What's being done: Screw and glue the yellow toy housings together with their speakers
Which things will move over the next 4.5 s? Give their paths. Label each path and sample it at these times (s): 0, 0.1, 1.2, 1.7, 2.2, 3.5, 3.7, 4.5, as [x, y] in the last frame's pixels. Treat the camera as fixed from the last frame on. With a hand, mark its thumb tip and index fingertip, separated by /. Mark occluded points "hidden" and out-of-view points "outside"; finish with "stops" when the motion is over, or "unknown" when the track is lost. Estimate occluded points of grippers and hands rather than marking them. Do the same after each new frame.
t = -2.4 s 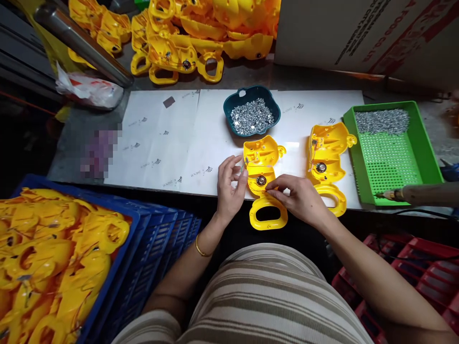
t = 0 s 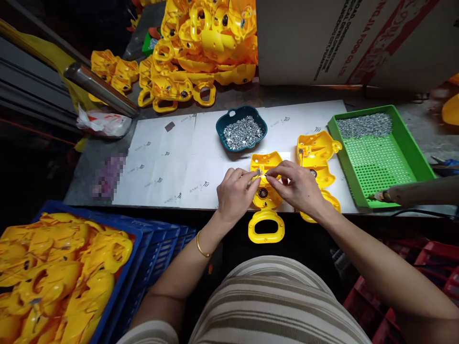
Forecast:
yellow toy housing with speaker: [265, 194] [267, 193] [269, 207] [269, 211] [272, 215] stops
left hand: [257, 178]/[258, 174] [261, 178]/[263, 174] [265, 203]/[262, 195] [272, 209]/[268, 212] [280, 199]/[277, 180] [278, 194]/[279, 190] stops
right hand: [267, 179]/[266, 179] [268, 181]/[264, 183] [279, 186]/[278, 187] [282, 187]/[283, 191] [281, 188]/[283, 193] [290, 196]/[283, 192] [289, 197]/[281, 192] unknown

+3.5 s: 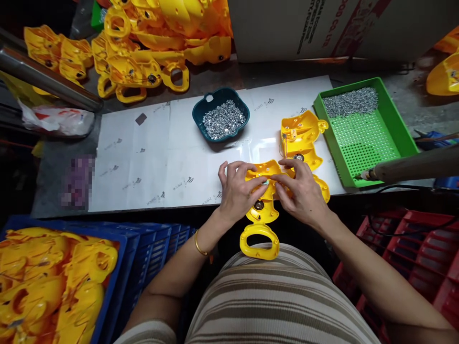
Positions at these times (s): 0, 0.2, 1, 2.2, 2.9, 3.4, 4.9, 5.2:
yellow toy housing with speaker: [261, 205] [263, 205] [262, 206] [269, 204] [270, 205] [265, 206] [253, 203] [241, 191]
grey electric screwdriver: [416, 167] [416, 167] [416, 167] outside outside hidden hidden hidden
left hand: [266, 184]/[267, 180] [267, 184]/[267, 179] [266, 181]/[266, 179] [266, 177]/[266, 177] [267, 178]/[268, 177] [271, 181]/[270, 182] [258, 176]/[259, 177] [247, 171]/[247, 168]

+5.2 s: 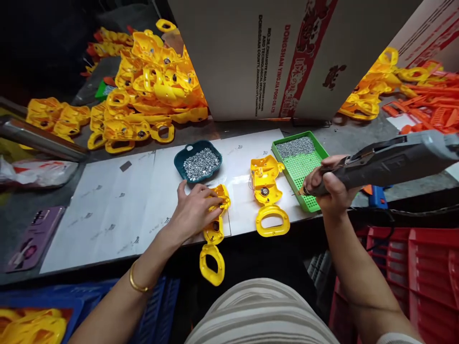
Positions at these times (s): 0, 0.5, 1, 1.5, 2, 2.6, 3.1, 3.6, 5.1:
yellow toy housing with speaker: [267, 193] [267, 193] [268, 192] [267, 192] [267, 194] [264, 195] [264, 198] [266, 196] [262, 210]
grey electric screwdriver: [387, 163] [394, 164] [392, 168] [380, 166] [352, 180] stops
left hand: [221, 207]/[223, 204] [238, 183]/[234, 179] [257, 174]/[256, 176] [253, 175]/[257, 173] [264, 173]/[265, 169] [267, 180]/[269, 169] [267, 195]/[269, 176] [263, 204]/[264, 176] [266, 193]/[258, 174]
right hand: [326, 174]/[327, 164] [330, 179]/[330, 168] [323, 184]/[321, 172] [331, 191]/[322, 168] [307, 166]/[296, 164] [270, 172]/[271, 174] [269, 172]/[270, 174] [277, 171]/[278, 173] [266, 180]/[267, 182]

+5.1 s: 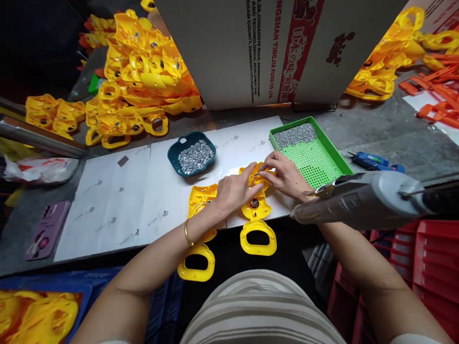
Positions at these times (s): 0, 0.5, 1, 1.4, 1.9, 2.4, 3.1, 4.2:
grey electric screwdriver: [362, 201] [362, 201] [362, 201] [362, 201] [389, 175] [403, 125] [381, 132] [366, 157]
left hand: [261, 186]/[253, 166] [258, 182]/[251, 181] [258, 181]/[259, 177] [258, 182]/[261, 178] [260, 189]/[261, 187] stops
right hand: [260, 172]/[262, 174] [260, 177]/[263, 180] [261, 172]/[261, 175] [358, 182]/[323, 164] [318, 197]/[326, 170] [350, 133]/[348, 129] [330, 139]/[326, 134] [322, 158]/[312, 147]

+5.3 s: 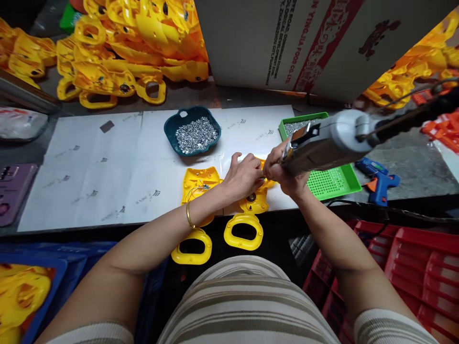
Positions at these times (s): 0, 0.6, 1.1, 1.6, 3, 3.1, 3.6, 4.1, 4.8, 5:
yellow toy housing with speaker: [197, 212] [197, 212] [206, 207] [212, 203] stops
yellow toy housing with speaker: [252, 199] [255, 186] [258, 188] stops
grey electric screwdriver: [323, 143] outside [452, 137] [448, 178] outside outside hidden hidden hidden hidden
left hand: [261, 179]/[262, 177] [257, 167]/[259, 162] [222, 207]/[222, 177] [300, 214]/[299, 192] [304, 238]/[299, 239] [301, 238]/[297, 244] [293, 246]/[295, 244] [297, 253]/[291, 253] [296, 260]/[300, 270] [277, 244]/[286, 245]
right hand: [270, 165]/[277, 158] [431, 148]/[376, 134] [452, 132]/[387, 126] [406, 181]/[367, 161] [423, 258]/[382, 215] [434, 266]/[389, 219] [435, 293]/[388, 238] [441, 299]/[396, 241] [441, 299]/[392, 234] [453, 299]/[394, 232]

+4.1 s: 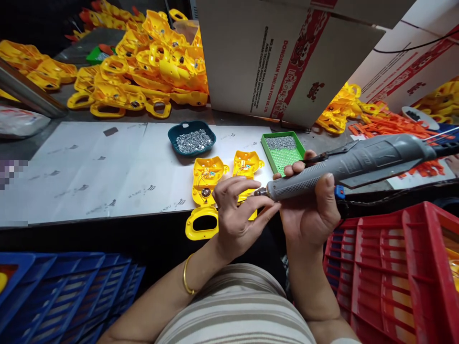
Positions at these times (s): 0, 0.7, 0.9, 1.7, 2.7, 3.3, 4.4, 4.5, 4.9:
grey electric screwdriver: [351, 166] [352, 168] [350, 166] [332, 168] [341, 175] [340, 159] [318, 153] stops
left hand: [275, 201]/[271, 199] [274, 202]/[276, 204] [260, 192]/[266, 185] [267, 191]/[270, 187] [280, 205]/[281, 211] [294, 195]/[295, 191] [304, 198]/[302, 194] [303, 197]/[302, 194] [303, 192]/[304, 189]
right hand: [330, 172]/[316, 160] [330, 172]/[315, 159] [333, 170]/[316, 158] [313, 173]/[310, 161] [318, 180]/[315, 167] [330, 172]/[312, 169] [291, 200]/[289, 178] [295, 200]/[289, 179] [292, 197]/[293, 178]

